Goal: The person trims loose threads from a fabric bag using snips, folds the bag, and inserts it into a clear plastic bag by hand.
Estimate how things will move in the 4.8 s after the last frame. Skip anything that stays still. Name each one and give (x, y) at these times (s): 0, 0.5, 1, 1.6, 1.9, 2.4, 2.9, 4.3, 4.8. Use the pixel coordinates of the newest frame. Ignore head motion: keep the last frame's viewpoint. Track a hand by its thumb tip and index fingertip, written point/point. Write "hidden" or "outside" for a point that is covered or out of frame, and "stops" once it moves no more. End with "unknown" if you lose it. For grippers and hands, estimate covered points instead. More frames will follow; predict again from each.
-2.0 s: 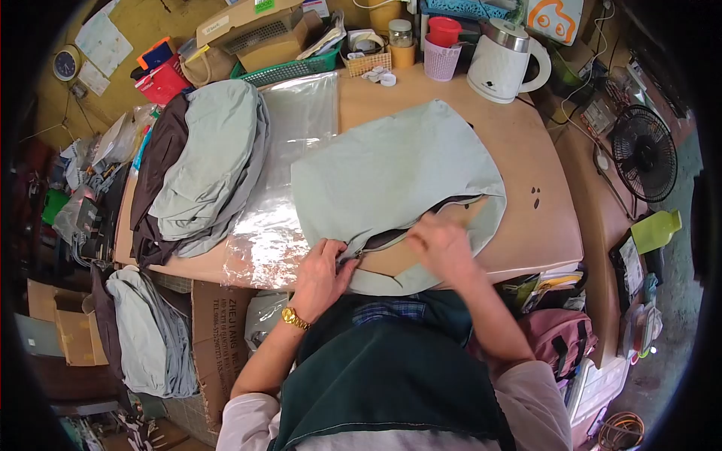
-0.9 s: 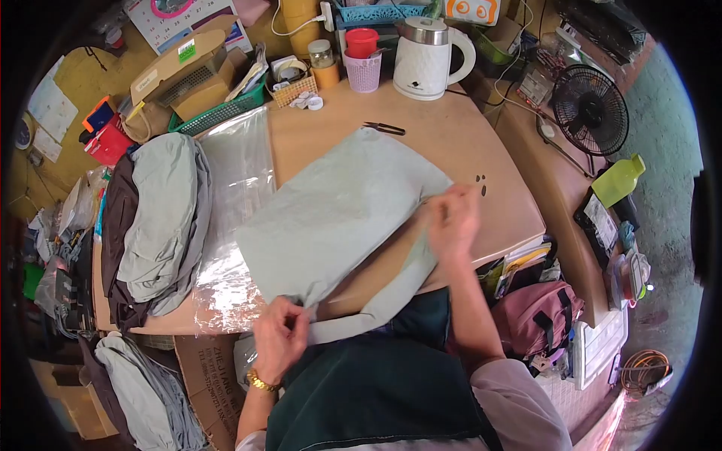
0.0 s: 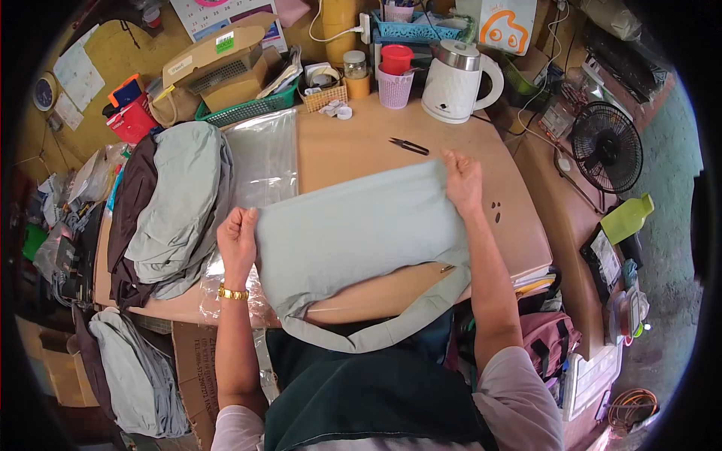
pale green fabric shoulder bag: (359, 229) (362, 184) (359, 187) (353, 189) (355, 202) (354, 203) (356, 198) (359, 190) (360, 191)
left hand: (253, 211)/(252, 221) (323, 296)/(321, 251) (309, 259)/(297, 263) (370, 258)/(354, 261) (357, 254)/(346, 270) (399, 271)/(385, 256) (395, 241)/(385, 245) (388, 233)/(376, 232) (386, 241)/(374, 243)
right hand: (441, 154)/(444, 165) (410, 273)/(407, 257) (411, 236)/(415, 237) (377, 296)/(374, 291) (376, 281)/(372, 282) (389, 271)/(385, 265) (404, 270)/(398, 284) (407, 237)/(395, 243) (421, 230)/(412, 240)

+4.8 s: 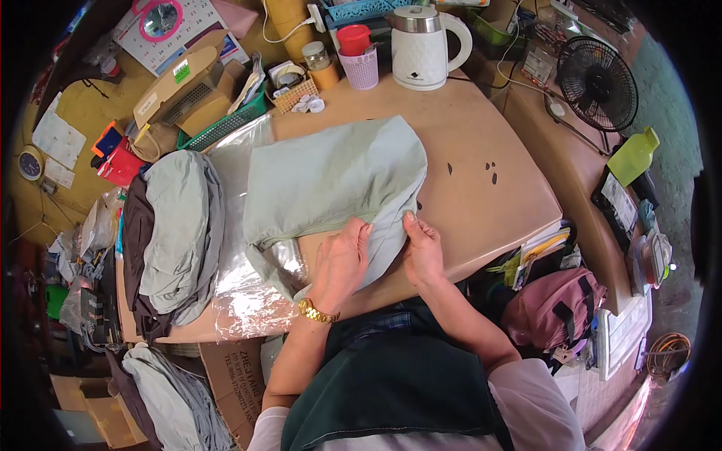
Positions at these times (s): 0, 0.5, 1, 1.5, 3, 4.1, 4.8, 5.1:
pale green fabric shoulder bag: (335, 183) (342, 179) (334, 187) (324, 189) (335, 230) (337, 229) (326, 228) (320, 224)
left hand: (371, 228)/(360, 233) (350, 255)/(332, 267) (352, 272)/(338, 271) (279, 264)/(291, 251) (246, 224)/(248, 233) (282, 287)/(264, 268) (275, 284)/(277, 273) (253, 257)/(251, 259)
right hand: (409, 209)/(402, 221) (407, 212)/(397, 215) (361, 276)/(362, 252) (397, 273)/(400, 271) (372, 147)/(377, 150) (451, 207)/(453, 203) (426, 200)/(420, 196) (441, 186)/(440, 182)

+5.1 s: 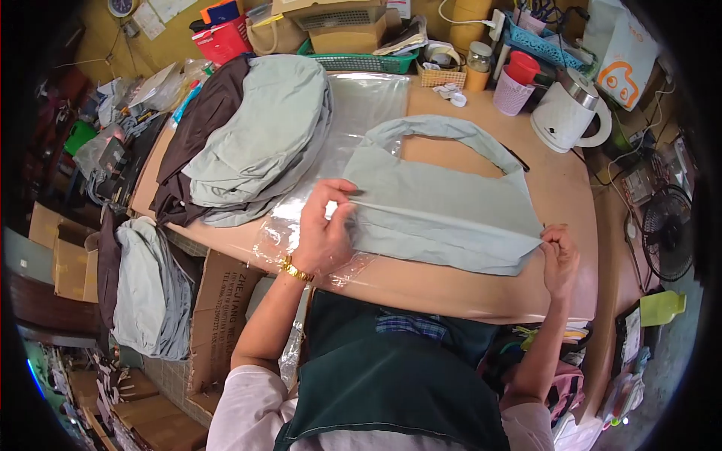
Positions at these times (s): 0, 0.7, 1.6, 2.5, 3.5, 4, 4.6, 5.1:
pale green fabric shoulder bag: (442, 214) (449, 241) (447, 264) (447, 232) (448, 244) (475, 236) (477, 231) (467, 235)
left hand: (359, 207)/(357, 207) (362, 211)/(360, 209) (360, 213)/(361, 212) (368, 245)/(378, 259) (386, 209)/(376, 219) (391, 243)/(381, 198) (407, 237)/(412, 215) (387, 251)/(388, 252)
right hand: (543, 243)/(545, 240) (537, 230)/(539, 232) (548, 237)/(551, 238) (388, 224)/(408, 206) (521, 232)/(528, 245) (563, 267)/(586, 262) (546, 257)/(553, 248) (537, 284)/(539, 286)

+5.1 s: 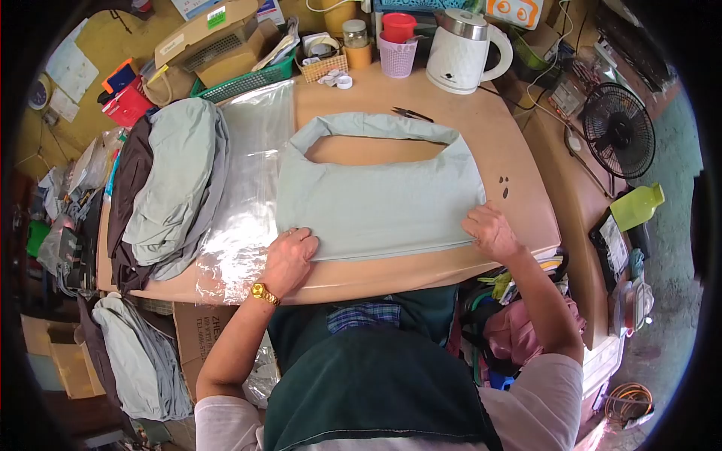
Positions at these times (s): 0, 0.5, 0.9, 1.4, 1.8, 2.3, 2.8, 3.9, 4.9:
pale green fabric shoulder bag: (380, 209) (383, 213) (385, 232) (380, 226) (371, 233) (372, 242) (377, 242) (365, 239) (363, 239)
left hand: (305, 251)/(305, 252) (354, 216)/(329, 181) (353, 244)/(322, 205) (291, 183)/(300, 175) (398, 238)/(391, 203) (400, 252)/(394, 213) (399, 252)/(392, 214) (393, 246)/(381, 215) (387, 243)/(375, 204)
right hand: (475, 231)/(477, 232) (414, 207)/(428, 170) (422, 227)/(446, 191) (476, 151)/(451, 146) (423, 181)/(424, 161) (411, 154)/(412, 158) (402, 185)/(399, 181) (338, 187)/(342, 188) (385, 185)/(377, 151)

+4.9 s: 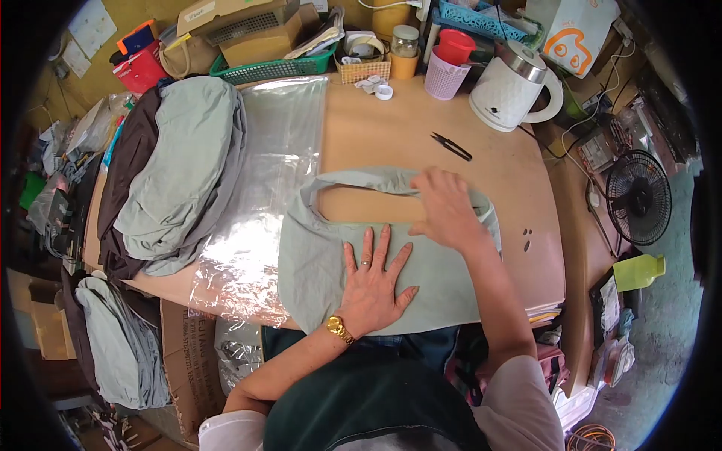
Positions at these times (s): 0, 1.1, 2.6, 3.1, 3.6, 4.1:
small whitish cloth rag: (371, 83) (371, 83) (406, 250) (390, 247) (391, 249) (391, 253)
left hand: (410, 287)/(405, 245) (415, 294)/(414, 252) (421, 311)/(415, 267) (368, 225)/(368, 219) (375, 220)/(373, 226) (357, 217)/(360, 224)
right hand: (417, 223)/(417, 187) (402, 134)/(399, 117) (423, 252)/(418, 250) (406, 256)/(401, 250) (404, 255)/(401, 248) (450, 143)/(451, 131)

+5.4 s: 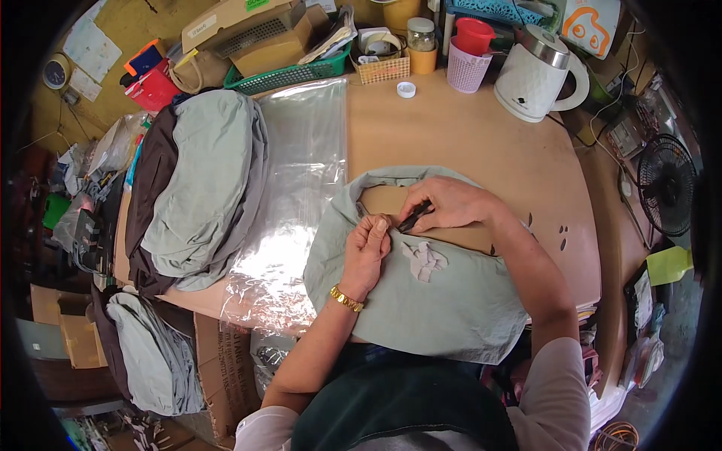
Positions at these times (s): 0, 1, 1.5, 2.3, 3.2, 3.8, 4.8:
pale green fabric shoulder bag: (412, 295) (409, 295) (408, 293) (410, 290) (415, 299) (409, 299) (399, 305)
black thread snips: (414, 215) (407, 215) (414, 210) (453, 137) (474, 151) stops
small whitish cloth rag: (424, 260) (424, 260) (424, 260) (424, 260) (441, 254) (443, 257) (431, 257)
left hand: (382, 219)/(389, 226) (383, 221)/(388, 226) (383, 220)/(387, 221) (342, 212)/(368, 206) (445, 320)/(450, 283) unknown
right hand: (417, 231)/(403, 219) (408, 234)/(396, 231) (416, 226)/(399, 219) (446, 146)/(439, 132) (448, 260)/(443, 254) (452, 262)/(447, 263) (438, 262)/(431, 259)

